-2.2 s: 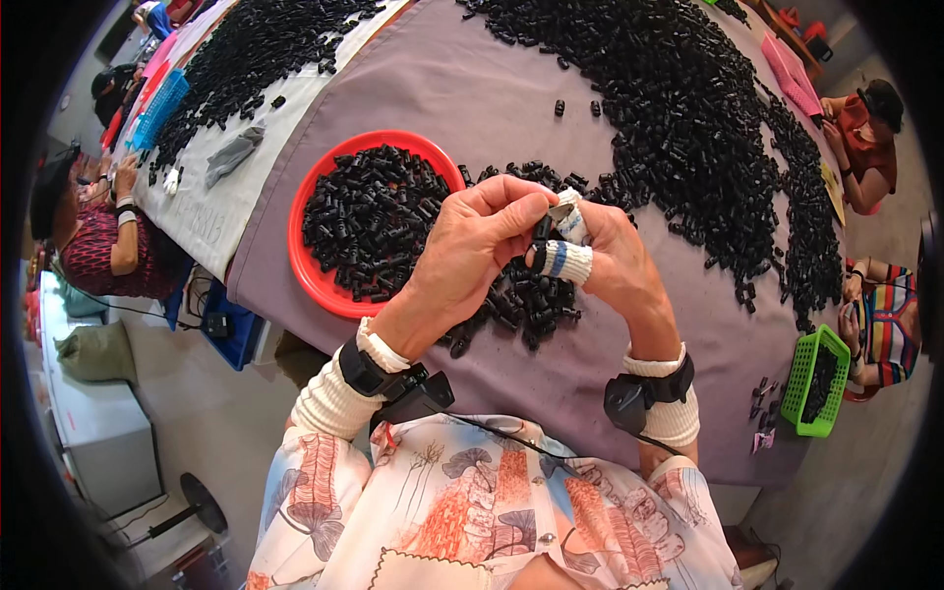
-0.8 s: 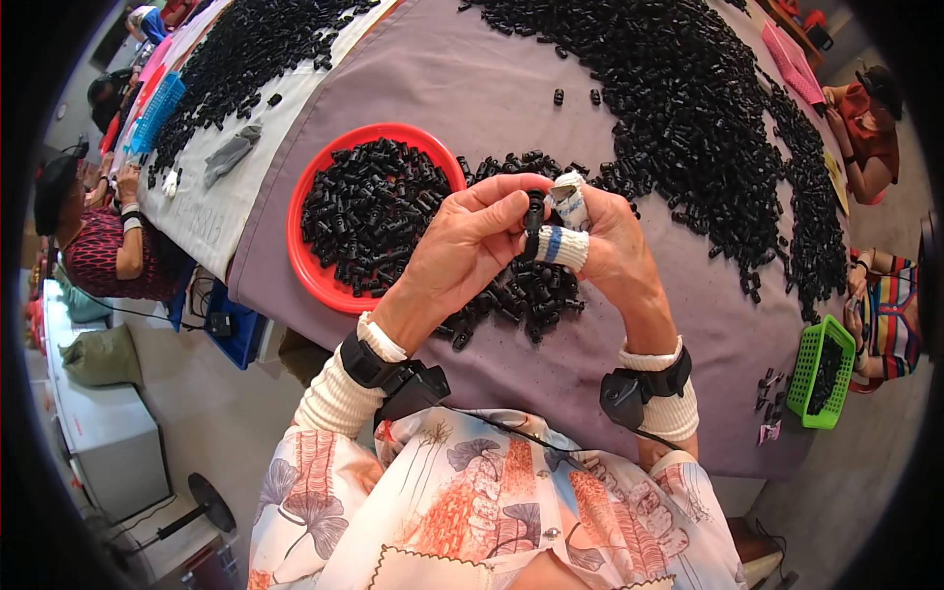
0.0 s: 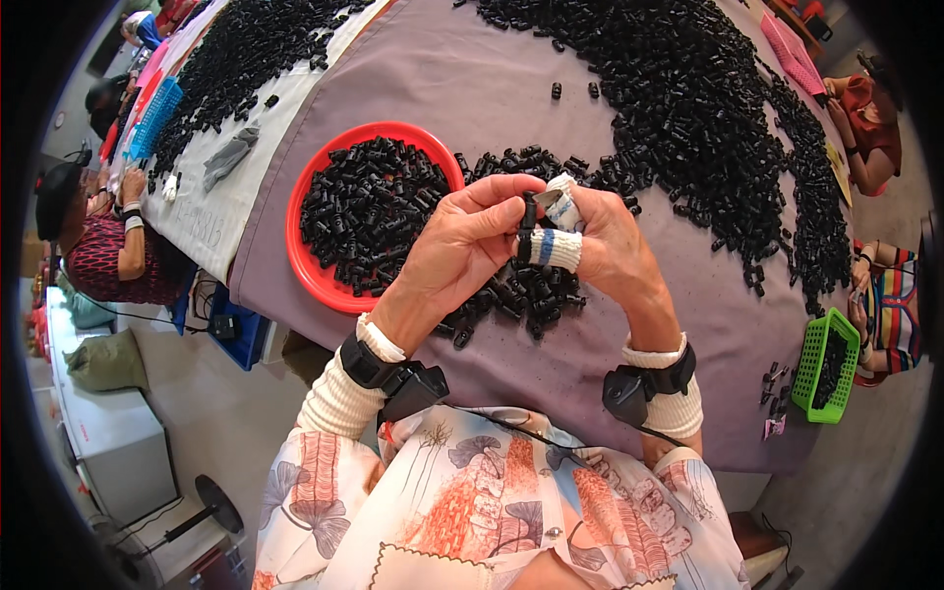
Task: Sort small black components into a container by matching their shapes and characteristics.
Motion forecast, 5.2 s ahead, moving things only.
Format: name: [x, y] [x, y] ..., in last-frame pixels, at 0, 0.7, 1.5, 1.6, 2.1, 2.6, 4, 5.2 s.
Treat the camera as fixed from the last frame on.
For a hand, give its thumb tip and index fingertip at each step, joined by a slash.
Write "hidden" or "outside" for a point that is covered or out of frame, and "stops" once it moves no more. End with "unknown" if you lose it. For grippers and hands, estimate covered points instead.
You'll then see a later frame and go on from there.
small metal trimming blade: [549, 198] [553, 198] [574, 191] [574, 192] [557, 192] [548, 199] [548, 208] [569, 208]
small black plastic component: [528, 211] [535, 206] [548, 205] [547, 205] [534, 202] [530, 216] [530, 225] hidden
left hand: [511, 197]/[534, 180] [517, 190]/[538, 174] [532, 199]/[547, 182] [534, 202]/[548, 184] [510, 182]/[535, 175] [512, 183]/[537, 184] [516, 191]/[537, 192] [472, 278]/[480, 262]
right hand: [523, 246]/[542, 224] [525, 236]/[541, 224] [538, 218]/[545, 218] [538, 219]/[542, 219] [527, 218]/[530, 221] [514, 242]/[527, 226] [515, 249]/[524, 233] [556, 234]/[546, 219]

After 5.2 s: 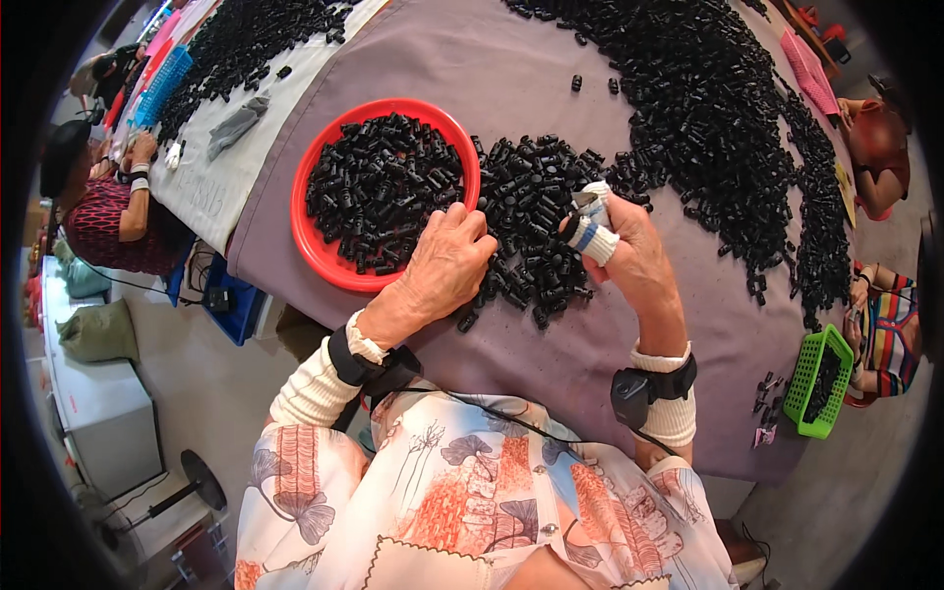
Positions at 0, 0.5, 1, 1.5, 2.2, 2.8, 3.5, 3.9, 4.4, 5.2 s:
small metal trimming blade: [586, 199] [588, 176] [602, 163] [601, 165] [606, 164] [600, 164] [604, 171] [605, 171] [593, 187] [581, 191]
small black plastic component: hidden [535, 175] [561, 171] [576, 174] [565, 175] [566, 174] [562, 182] [560, 186] [564, 190] [564, 204]
left hand: [479, 263]/[489, 248] [518, 173]/[538, 167] [540, 146]/[563, 159] [553, 164]/[563, 157] [546, 155]/[571, 156] [540, 159]/[562, 153] [542, 164]/[561, 163] [537, 168]/[555, 168] [542, 173]/[565, 161] [548, 177]/[571, 172]
right hand: [571, 224]/[561, 208] [554, 210]/[561, 195] [556, 199]/[571, 182] [555, 200]/[571, 186] [558, 194]/[574, 176] [553, 196]/[566, 179] [554, 205]/[570, 186] [557, 207]/[573, 194] [554, 220]/[563, 205] [549, 234]/[564, 218]

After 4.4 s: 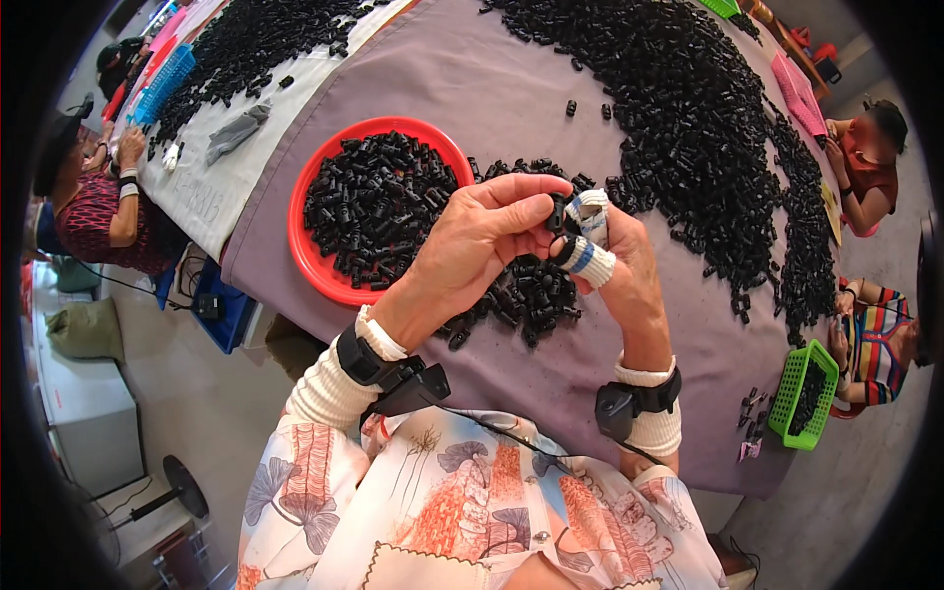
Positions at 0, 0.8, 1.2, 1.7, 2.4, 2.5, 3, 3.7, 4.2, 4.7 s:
small metal trimming blade: [586, 211] [574, 214] [572, 219] [573, 219] [569, 223] [568, 226] [566, 219] [564, 224] [564, 212] [560, 213]
small black plastic component: [558, 214] [558, 227] [555, 235] [554, 234] [553, 239] [552, 242] [548, 231] [545, 225] [544, 216] [539, 225]
left hand: [538, 197]/[560, 185] [543, 201]/[565, 196] [544, 205]/[566, 202] [543, 207]/[564, 202] [544, 210]/[566, 205] [544, 212]/[564, 206] [538, 203]/[559, 200] [536, 205]/[557, 199] [544, 217]/[554, 202] [526, 200]/[550, 197]
right hand: [548, 241]/[556, 227] [542, 255]/[557, 240] [542, 256]/[555, 245] [542, 259]/[555, 252] [539, 261]/[552, 251] [537, 262]/[552, 252] [536, 260]/[555, 246] [533, 260]/[553, 243] [531, 254]/[551, 236] [529, 256]/[545, 238]

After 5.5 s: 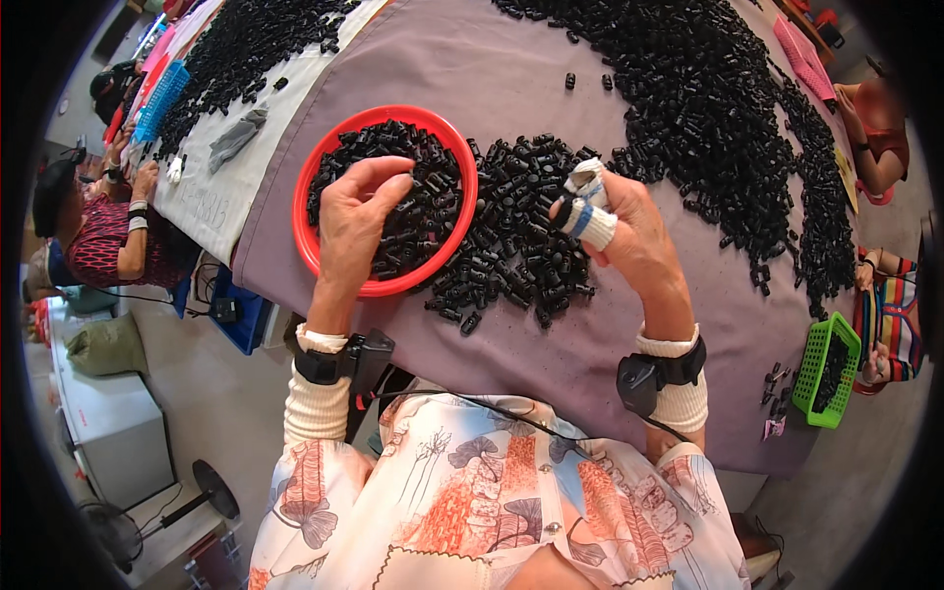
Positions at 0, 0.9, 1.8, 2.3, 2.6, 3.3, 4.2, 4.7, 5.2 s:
small metal trimming blade: [580, 180] [591, 184] [609, 149] [608, 167] [608, 169] [595, 170] [616, 175] [613, 179] [589, 186]
small black plastic component: hidden [526, 208] [569, 182] [550, 163] [551, 167] [558, 176] [573, 187] [572, 193] [569, 198]
left hand: [408, 176]/[414, 164] [520, 218]/[525, 207] [551, 188]/[565, 173] [528, 149]/[551, 140] [529, 151]/[550, 142] [535, 157]/[551, 150] [548, 176]/[566, 163] [549, 172]/[569, 156] [550, 174]/[577, 167]
right hand: [550, 206]/[560, 207] [560, 216]/[565, 204] [571, 182]/[576, 178] [558, 206]/[573, 148] [565, 210]/[571, 151] [558, 209]/[561, 155] [563, 210]/[570, 166] [565, 214]/[574, 165] [561, 230]/[578, 212]

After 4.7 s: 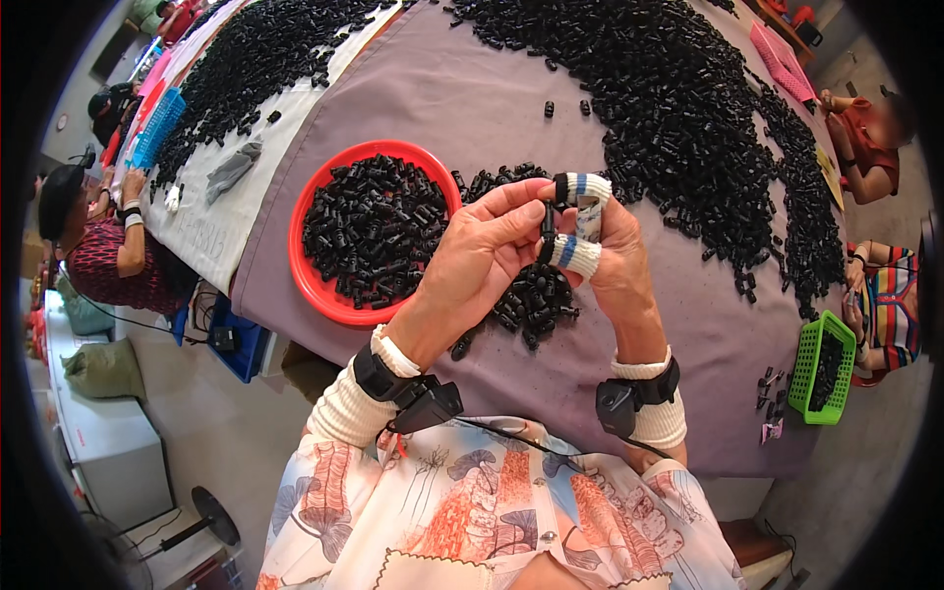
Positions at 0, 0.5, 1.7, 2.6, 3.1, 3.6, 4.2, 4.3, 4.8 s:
small metal trimming blade: [587, 204] [564, 212] [560, 222] [558, 219] [552, 219] [542, 202] [523, 220] [523, 221] [516, 230]
small black plastic component: [549, 220] [545, 224] [544, 240] [544, 236] [532, 229] [496, 225] [507, 239] stops
left hand: [526, 201]/[545, 184] [526, 203]/[553, 195] [536, 211]/[555, 204] [531, 207]/[551, 201] [520, 211]/[539, 200] [486, 215]/[497, 205] [492, 213]/[515, 206] [495, 214]/[517, 207] [484, 208]/[505, 203]
right hand: [542, 240]/[550, 193] [539, 255]/[556, 237] [536, 260]/[556, 252] [530, 264]/[548, 247] [524, 260]/[543, 246] [512, 247]/[529, 233] [503, 267]/[515, 241] [502, 267]/[515, 242] [499, 269]/[524, 254]

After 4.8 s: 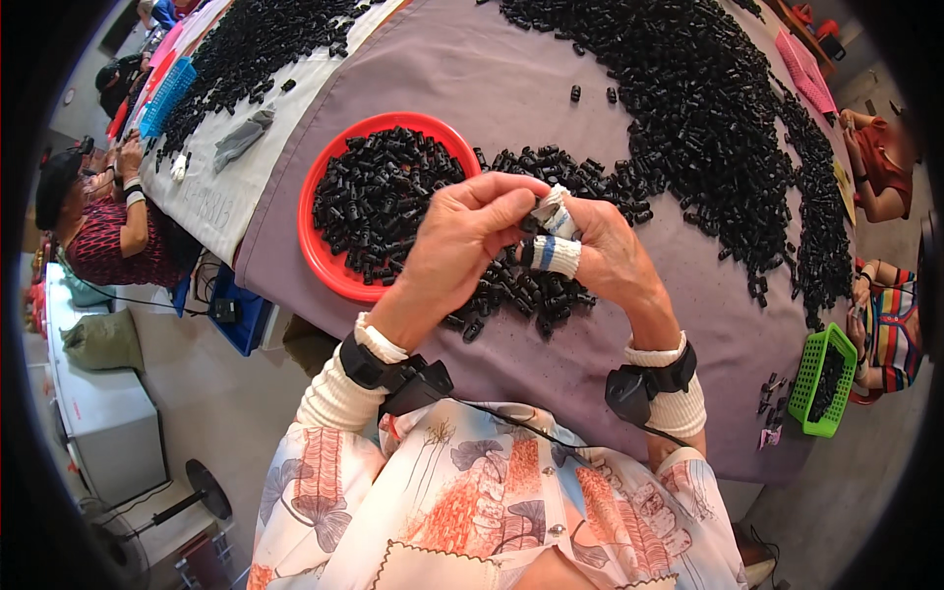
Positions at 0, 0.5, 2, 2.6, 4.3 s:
small metal trimming blade: [544, 212] [605, 181] [607, 180] [585, 186] [579, 195]
small black plastic component: hidden hidden [570, 190] [563, 194] [566, 209]
left hand: [514, 187]/[535, 183] [487, 213]/[490, 201] [553, 186]/[565, 170] [541, 175]/[571, 166] [548, 181]/[577, 178]
right hand: [525, 251]/[549, 237] [588, 198]/[590, 209] [569, 210]/[573, 199] [551, 232]/[567, 211] [547, 242]/[568, 225]

